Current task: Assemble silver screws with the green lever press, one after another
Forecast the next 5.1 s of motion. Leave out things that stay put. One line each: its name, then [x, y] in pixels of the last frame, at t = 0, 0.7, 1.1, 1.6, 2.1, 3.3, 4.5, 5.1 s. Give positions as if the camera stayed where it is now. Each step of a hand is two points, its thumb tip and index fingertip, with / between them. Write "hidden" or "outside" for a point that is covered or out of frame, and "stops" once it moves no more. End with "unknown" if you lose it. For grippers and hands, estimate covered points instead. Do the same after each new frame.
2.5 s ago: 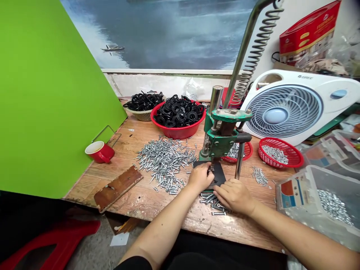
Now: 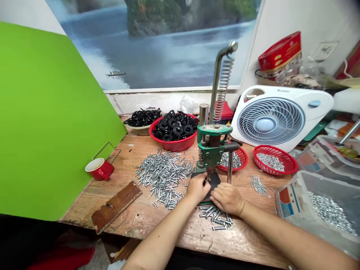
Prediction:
press lever with red knob: [230, 170] [251, 109] [243, 108] [242, 105] stops
silver screw: hidden hidden hidden hidden hidden hidden [184, 186] [200, 183]
left hand: [207, 182]/[210, 176] [207, 185]/[211, 175] [207, 184]/[210, 175] [207, 185]/[211, 176] [209, 184]/[212, 177] [195, 185]/[197, 176] [182, 182]/[182, 182] [200, 185]/[202, 182]
right hand: [213, 199]/[216, 198] [294, 61]/[261, 61] [250, 94]/[232, 107] [257, 114]/[246, 116] [210, 179]/[207, 178] [220, 200]/[218, 201] [232, 153]/[230, 151] [213, 184]/[206, 182]

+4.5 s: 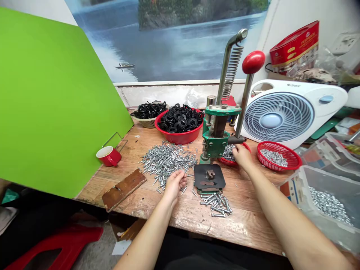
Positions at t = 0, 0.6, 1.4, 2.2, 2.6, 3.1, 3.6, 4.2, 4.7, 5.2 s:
press lever with red knob: [246, 96] [246, 96] [246, 96] [246, 96] [246, 96] [250, 141] [253, 185] [244, 173] [232, 162] [275, 134]
silver screw: [186, 175] [201, 173] [207, 170] [211, 169] hidden hidden hidden [209, 171] [207, 170] hidden
left hand: [184, 172]/[184, 172] [201, 174]/[203, 173] [206, 168]/[207, 166] [210, 165]/[213, 164] [212, 169]/[213, 167] [212, 169]/[214, 166] [212, 171]/[214, 167] [212, 173]/[214, 165] stops
right hand: [234, 148]/[233, 146] [213, 175]/[207, 173] [213, 176]/[211, 166] [213, 173]/[212, 162] [249, 143]/[253, 133] unknown

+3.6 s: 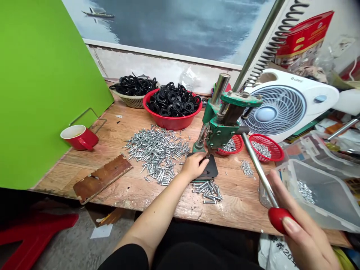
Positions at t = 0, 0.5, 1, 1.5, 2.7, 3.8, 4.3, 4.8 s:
press lever with red knob: [263, 178] [246, 165] [230, 152] [335, 124] [275, 73] stops
silver screw: hidden [204, 160] [202, 159] hidden [213, 169] hidden hidden hidden
left hand: [208, 161]/[210, 156] [207, 163]/[209, 155] [207, 163]/[208, 154] [207, 164]/[207, 155] [206, 166]/[207, 156] [201, 166]/[202, 154] [177, 167]/[178, 165] [188, 164]/[186, 159]
right hand: [283, 218]/[276, 183] [238, 176]/[238, 170] [222, 158]/[225, 147] outside [215, 161]/[210, 165] [219, 143]/[220, 143] [220, 143]/[222, 144] [222, 151]/[219, 152]

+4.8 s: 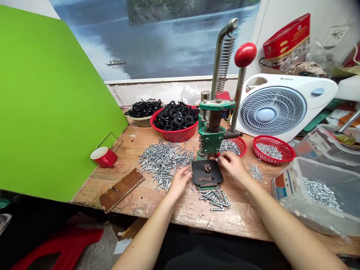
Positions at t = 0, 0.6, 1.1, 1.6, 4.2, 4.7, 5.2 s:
press lever with red knob: [239, 89] [239, 89] [239, 89] [239, 89] hidden hidden [245, 174]
silver screw: [190, 172] [199, 171] [202, 167] [204, 166] stops
left hand: [191, 172]/[190, 167] [197, 168]/[198, 167] [202, 165]/[204, 164] [203, 163]/[205, 162] [207, 170]/[210, 163] stops
right hand: [221, 156]/[219, 157] [209, 171]/[208, 169] [210, 171]/[206, 167] [210, 171]/[206, 161] unknown

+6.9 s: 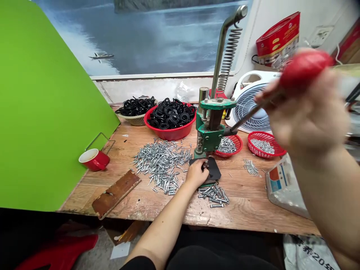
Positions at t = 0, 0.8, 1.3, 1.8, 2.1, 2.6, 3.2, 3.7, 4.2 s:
silver screw: hidden hidden hidden hidden hidden [191, 167] [198, 164] [199, 164] [200, 175]
left hand: [205, 169]/[208, 161] [205, 171]/[208, 161] [205, 171]/[208, 161] [196, 168]/[199, 158] [185, 172]/[185, 171] [193, 170]/[194, 166] [198, 162]/[200, 161] [198, 162]/[201, 162] [195, 173]/[195, 171]

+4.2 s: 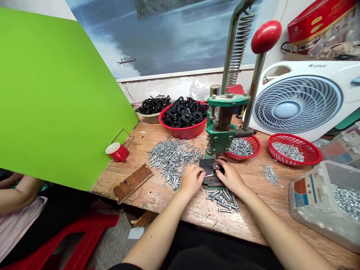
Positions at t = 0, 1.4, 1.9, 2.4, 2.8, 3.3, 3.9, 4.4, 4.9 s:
left hand: [203, 173]/[204, 171] [200, 188]/[203, 180] stops
right hand: [218, 171]/[216, 160] [240, 141]/[239, 141] [234, 141]/[235, 141] [235, 143]/[234, 144] [240, 138]/[239, 136] [233, 145]/[231, 146] [231, 150]/[228, 145] [235, 145]/[230, 143] [238, 140]/[237, 138]

